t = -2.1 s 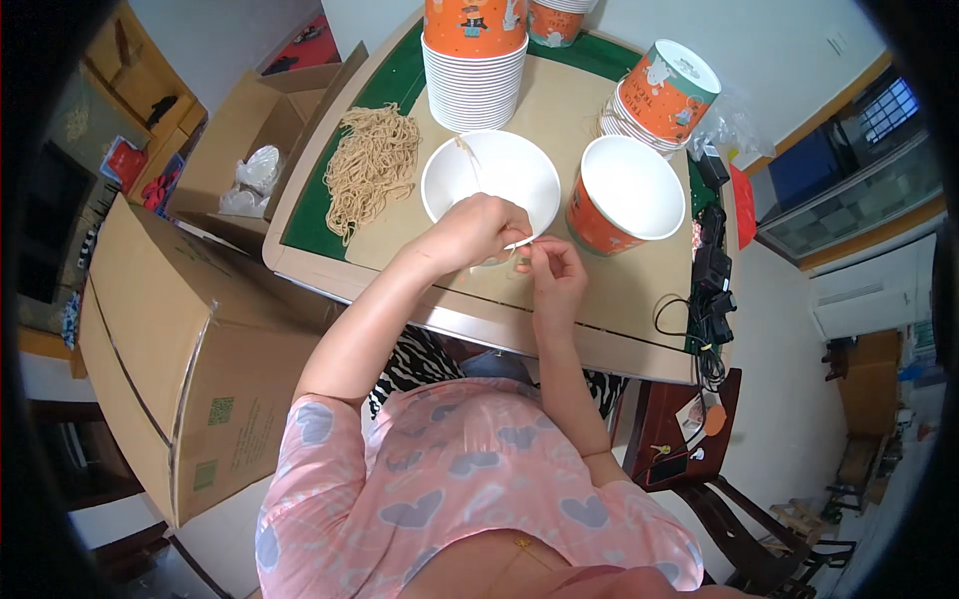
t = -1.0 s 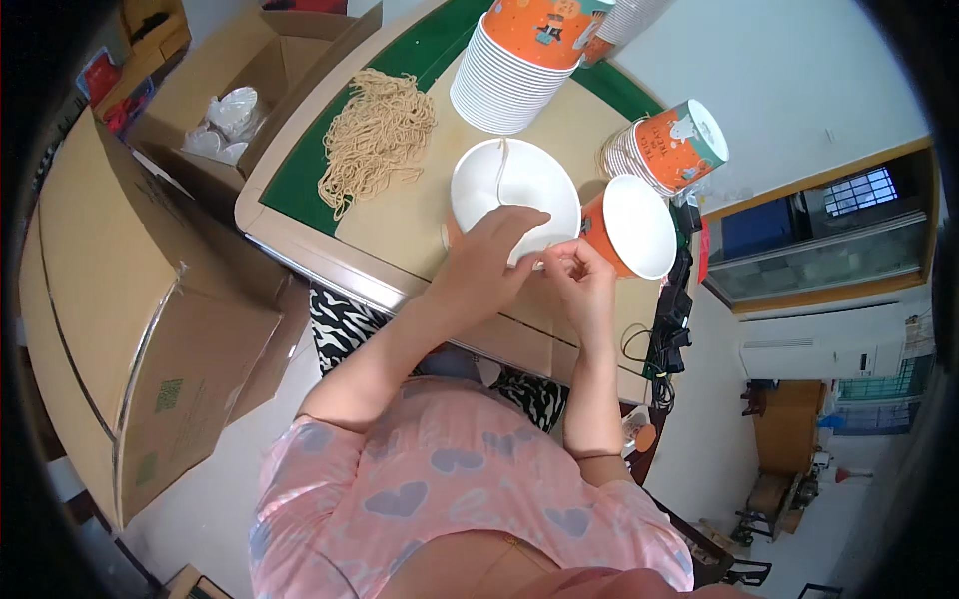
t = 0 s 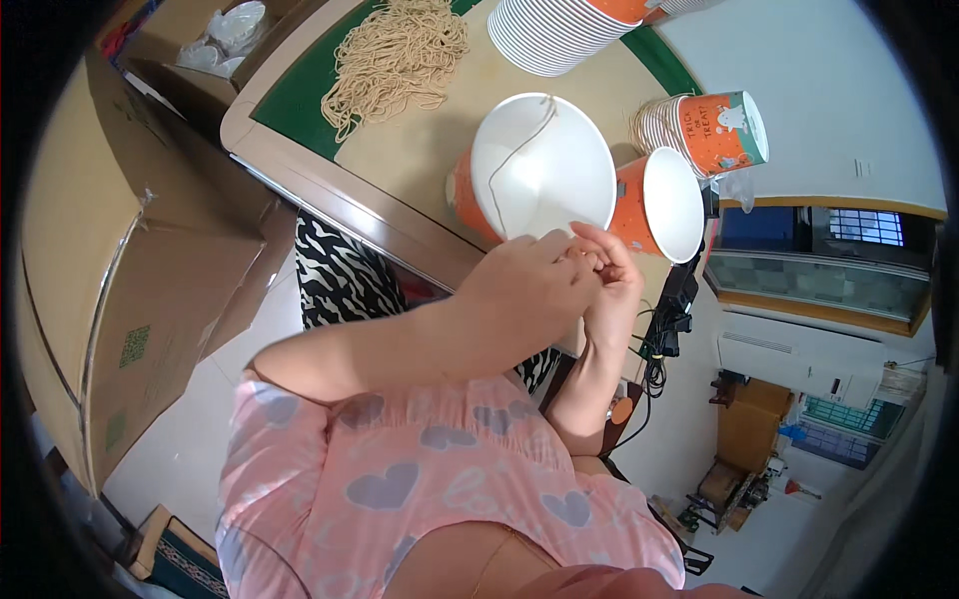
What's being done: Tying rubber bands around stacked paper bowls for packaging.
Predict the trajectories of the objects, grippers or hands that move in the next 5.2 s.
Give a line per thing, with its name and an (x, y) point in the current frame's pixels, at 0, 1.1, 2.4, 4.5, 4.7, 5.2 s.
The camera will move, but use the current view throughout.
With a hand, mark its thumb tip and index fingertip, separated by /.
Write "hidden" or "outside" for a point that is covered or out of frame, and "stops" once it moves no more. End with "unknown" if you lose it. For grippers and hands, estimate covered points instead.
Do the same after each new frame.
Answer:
tan twine piece: (493, 178) (514, 155) (493, 149) (507, 143) stops
left hand: (569, 298)/(573, 285) (547, 249)/(560, 251) (570, 244)/(563, 243) (566, 222)/(560, 215) stops
right hand: (575, 249)/(578, 236) (587, 244)/(588, 238) (572, 258)/(580, 238) (561, 235)/(566, 230) (564, 234)/(568, 229) (574, 240)/(581, 235)

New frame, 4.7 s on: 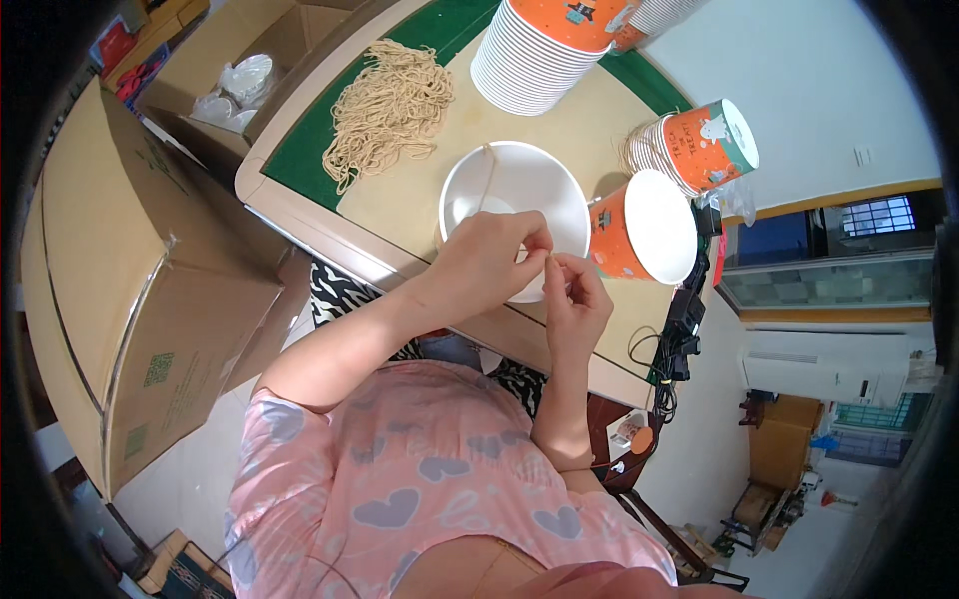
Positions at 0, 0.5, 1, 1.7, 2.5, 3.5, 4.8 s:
orange paper bucket with white interior: (512, 207) (512, 205) (511, 206) (513, 204) (502, 211) (502, 208) (733, 134)
tan twine piece: (485, 187) (483, 188) (475, 192) (476, 192) (468, 177) (527, 143) hidden
left hand: (541, 256)/(537, 248) (543, 255)/(537, 250) (543, 251)/(538, 247) (544, 244)/(539, 242) (590, 227)/(588, 220) (461, 125)/(462, 121) (462, 216)/(465, 211)
right hand: (548, 266)/(551, 261) (557, 272)/(564, 266) (555, 265)/(557, 261) (559, 266)/(562, 260) (571, 279)/(579, 281) (581, 177)/(577, 182) (756, 152)/(770, 124)

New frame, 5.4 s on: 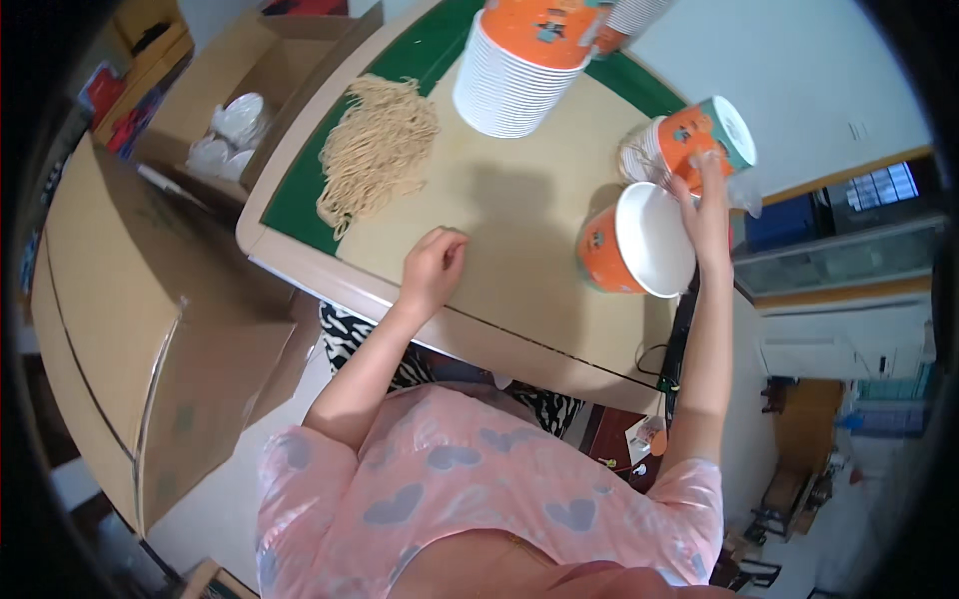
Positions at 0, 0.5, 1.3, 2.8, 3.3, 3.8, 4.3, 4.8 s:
orange paper bucket with white interior: (640, 241) (581, 250) (576, 256) (582, 254) (553, 245) stops
tan twine piece: hidden hidden (436, 227) hidden hidden hidden hidden (566, 356)
left hand: (459, 250)/(461, 244) (455, 241)/(457, 236) (462, 257)/(455, 254) (527, 260)/(537, 241) (529, 321)/(549, 305) (550, 388)/(569, 373) (565, 365)/(550, 365) (562, 351)/(545, 359)
right hand: (678, 182)/(697, 153) (569, 306)/(568, 291) (546, 347)/(556, 323) (661, 344)/(657, 341) (571, 343)/(563, 342) (563, 374)/(547, 373) (559, 373)/(567, 361) (569, 366)/(570, 359)

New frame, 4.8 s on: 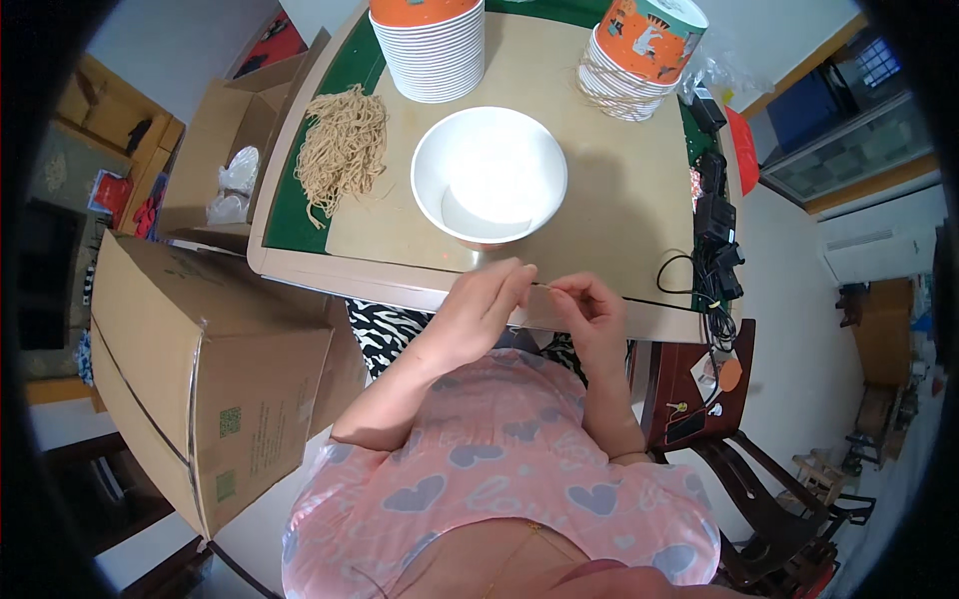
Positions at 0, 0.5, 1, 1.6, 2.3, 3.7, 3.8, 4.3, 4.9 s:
tan twine piece: (541, 285) (532, 284) (538, 251) (523, 288) (548, 282) (485, 321) (486, 318) (508, 302) (536, 282)
left hand: (526, 278)/(514, 292) (525, 289)/(516, 291) (518, 232)/(529, 219) (520, 227)/(531, 217) (518, 215)/(515, 209) (431, 351)/(428, 345) (429, 355)/(425, 349) (466, 343)/(461, 335) (522, 279)/(524, 275)
right hand: (553, 296)/(553, 288) (541, 294)/(539, 283) (542, 256)/(546, 256) (542, 236)/(540, 235) (563, 238)/(562, 224) (494, 318)/(486, 307) (499, 316)/(492, 306) (463, 345)/(454, 302) (540, 281)/(540, 276)

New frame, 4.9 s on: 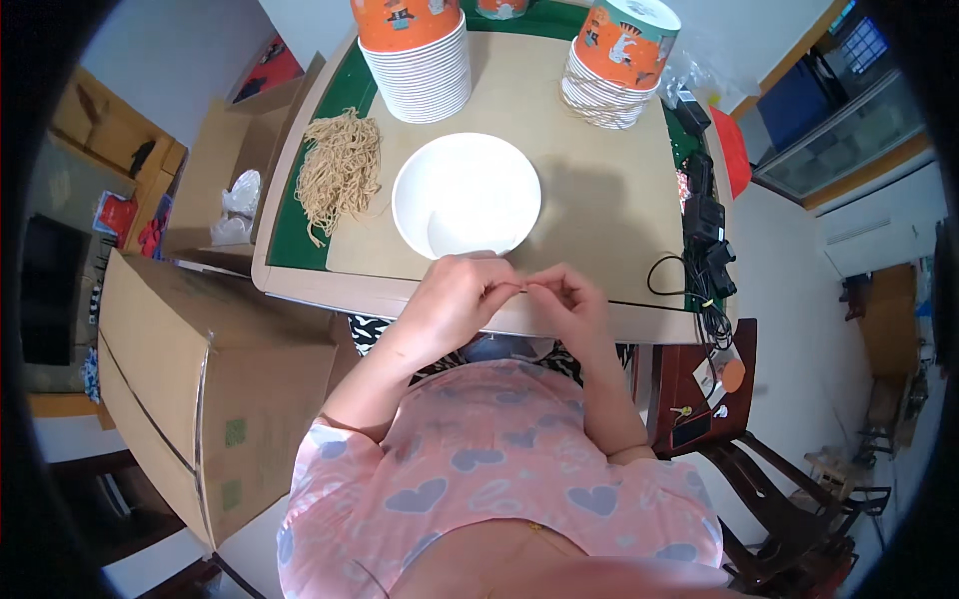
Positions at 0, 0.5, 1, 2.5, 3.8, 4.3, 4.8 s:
tan twine piece: (524, 289) (532, 314) (527, 318) (529, 240) (540, 247) (506, 240) (467, 268)
left hand: (510, 286)/(511, 282) (502, 236)/(510, 228) (504, 241)/(511, 232) (534, 253)/(518, 238) (538, 228)/(529, 254) (513, 203)/(527, 211) (544, 213)/(530, 240)
right hand: (529, 289)/(529, 283) (534, 257)/(539, 260) (530, 253)/(534, 254) (528, 233)/(550, 181) (543, 235)/(566, 192) (554, 254)/(559, 230) (562, 242)/(562, 238)

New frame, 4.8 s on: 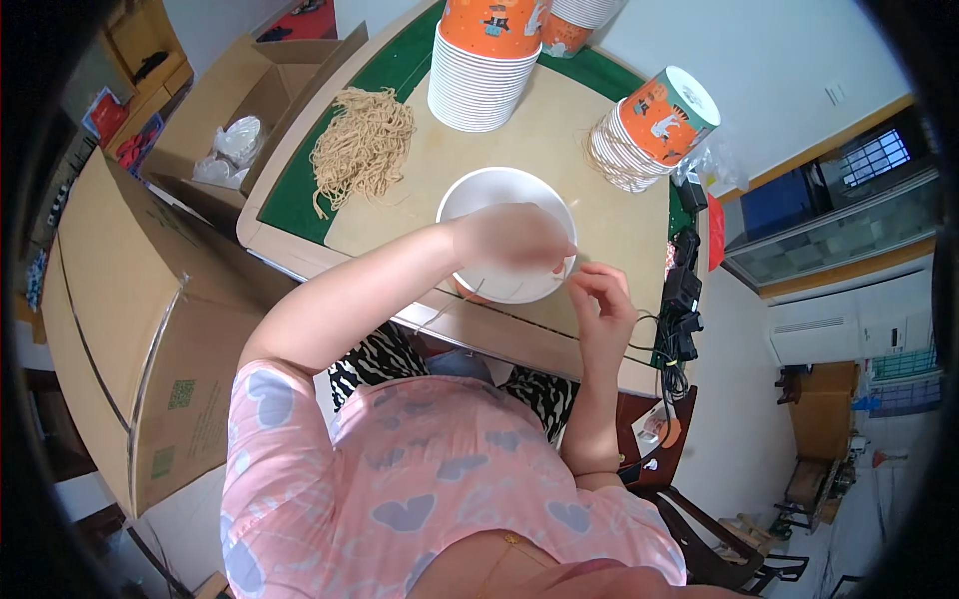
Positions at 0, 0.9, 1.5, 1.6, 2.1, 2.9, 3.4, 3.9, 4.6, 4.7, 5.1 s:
orange paper bucket with white interior: (506, 229) (503, 228) (494, 231) (496, 230) (504, 229) (541, 230) (532, 239) (523, 239) stops
tan twine piece: (482, 283) (476, 293) (474, 300) (471, 302) (554, 291) (572, 301) (574, 301) (565, 302) (558, 304) (553, 302) (550, 306)
left hand: (571, 252)/(550, 272) (555, 259)/(539, 277) (546, 279)/(536, 280) (549, 282)/(542, 283) (552, 296)/(552, 290) (553, 306)/(558, 297) (570, 304)/(568, 304) (559, 313)/(561, 304) (551, 309)/(554, 299) (548, 306)/(552, 297) (539, 284)/(544, 272)
right hand: (575, 281)/(577, 277) (554, 273)/(556, 267) (544, 292)/(551, 287) (551, 290)/(558, 285) (558, 289)/(561, 286) (572, 302)/(602, 296) (574, 307)/(608, 299) (571, 302)/(604, 283) (559, 310)/(589, 277) stops

